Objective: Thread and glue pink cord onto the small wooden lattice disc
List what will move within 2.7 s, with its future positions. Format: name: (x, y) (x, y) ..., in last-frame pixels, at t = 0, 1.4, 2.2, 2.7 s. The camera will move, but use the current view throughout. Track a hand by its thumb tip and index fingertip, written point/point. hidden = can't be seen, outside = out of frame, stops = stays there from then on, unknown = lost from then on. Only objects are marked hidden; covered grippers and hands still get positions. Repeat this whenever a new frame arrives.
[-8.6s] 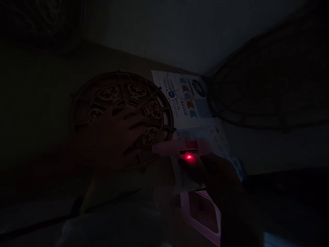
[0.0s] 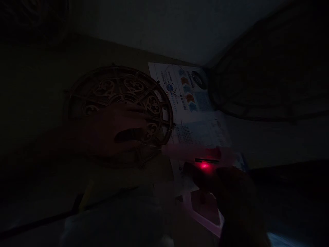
pink hot glue gun: (202, 156) (187, 150) (192, 148) (191, 148)
left hand: (142, 140)/(151, 135) (146, 146)/(155, 134) (143, 146)/(151, 136) (142, 145)/(156, 132)
right hand: (190, 160)/(192, 178) (181, 155)/(182, 167) (182, 153)/(188, 169) (182, 153)/(189, 170)

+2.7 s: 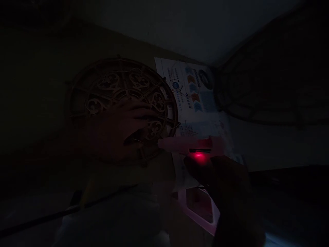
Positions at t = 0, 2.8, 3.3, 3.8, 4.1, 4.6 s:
pink hot glue gun: (197, 148) hidden (233, 163) (229, 139) (226, 143) (226, 143)
left hand: (146, 143)/(160, 130) (144, 139)/(140, 130) (143, 135)/(153, 118) (143, 137)/(154, 118) (143, 140)/(145, 125) (140, 139)/(140, 131)

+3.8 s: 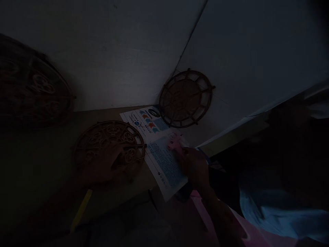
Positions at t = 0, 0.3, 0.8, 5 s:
left hand: (127, 164)/(130, 150) (127, 165)/(126, 156) (126, 166)/(124, 161) (109, 199)/(117, 185)
right hand: (178, 152)/(182, 151) (158, 160)/(156, 158) (136, 173)/(131, 168) (150, 187)/(143, 181)

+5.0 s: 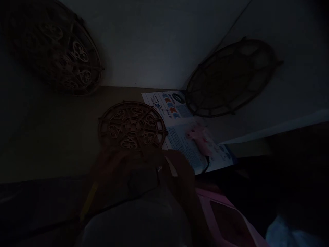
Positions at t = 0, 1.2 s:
left hand: (121, 159)/(129, 151) (147, 143)/(143, 144)
right hand: (160, 160)/(153, 154) (154, 155)/(150, 147)

